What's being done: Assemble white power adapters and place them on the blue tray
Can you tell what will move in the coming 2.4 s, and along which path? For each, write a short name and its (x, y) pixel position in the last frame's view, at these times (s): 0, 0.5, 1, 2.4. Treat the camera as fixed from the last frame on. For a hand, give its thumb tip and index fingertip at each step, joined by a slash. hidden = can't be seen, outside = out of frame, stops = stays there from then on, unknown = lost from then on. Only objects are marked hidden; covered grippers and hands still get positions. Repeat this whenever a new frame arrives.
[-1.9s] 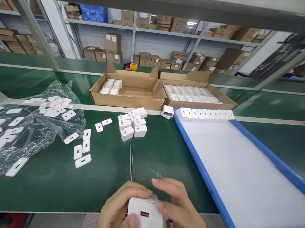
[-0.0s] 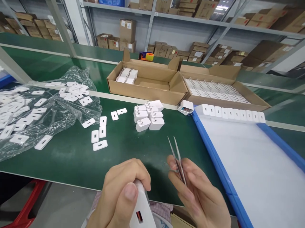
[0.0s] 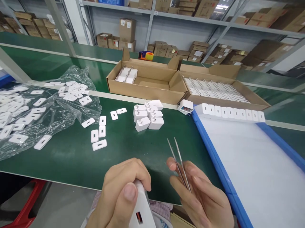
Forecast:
white power adapter: (141, 208) (140, 212) (147, 181) (147, 174)
metal tweezers: (180, 165) (170, 186) (157, 213) (154, 179)
white slotted cover plate: (140, 217) (140, 219) (149, 183) (152, 174)
left hand: (133, 172)/(145, 196) (137, 173)/(144, 200) (128, 181)/(145, 177) (138, 174)/(151, 165)

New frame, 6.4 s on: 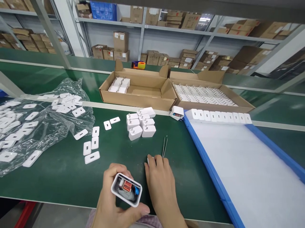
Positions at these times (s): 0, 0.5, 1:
white power adapter: (126, 189) (143, 193) (112, 171)
white slotted cover plate: (149, 160) (161, 214) hidden
left hand: (143, 197)/(127, 170) (150, 196)/(145, 185) (118, 168)/(111, 162)
right hand: (150, 162)/(147, 156) (154, 170)/(148, 177) outside/(131, 227)

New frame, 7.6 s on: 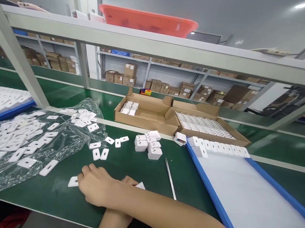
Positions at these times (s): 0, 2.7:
white power adapter: (140, 187) (169, 216)
white slotted cover plate: (74, 182) (171, 227)
left hand: (136, 188)/(136, 191) (168, 213)/(161, 206)
right hand: (87, 188)/(87, 183) (178, 216)/(166, 204)

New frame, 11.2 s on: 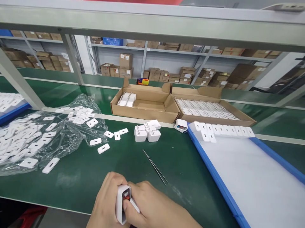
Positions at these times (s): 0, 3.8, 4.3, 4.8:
white power adapter: (123, 203) hidden (143, 187) (143, 186)
white slotted cover plate: (135, 205) hidden (144, 190) (144, 191)

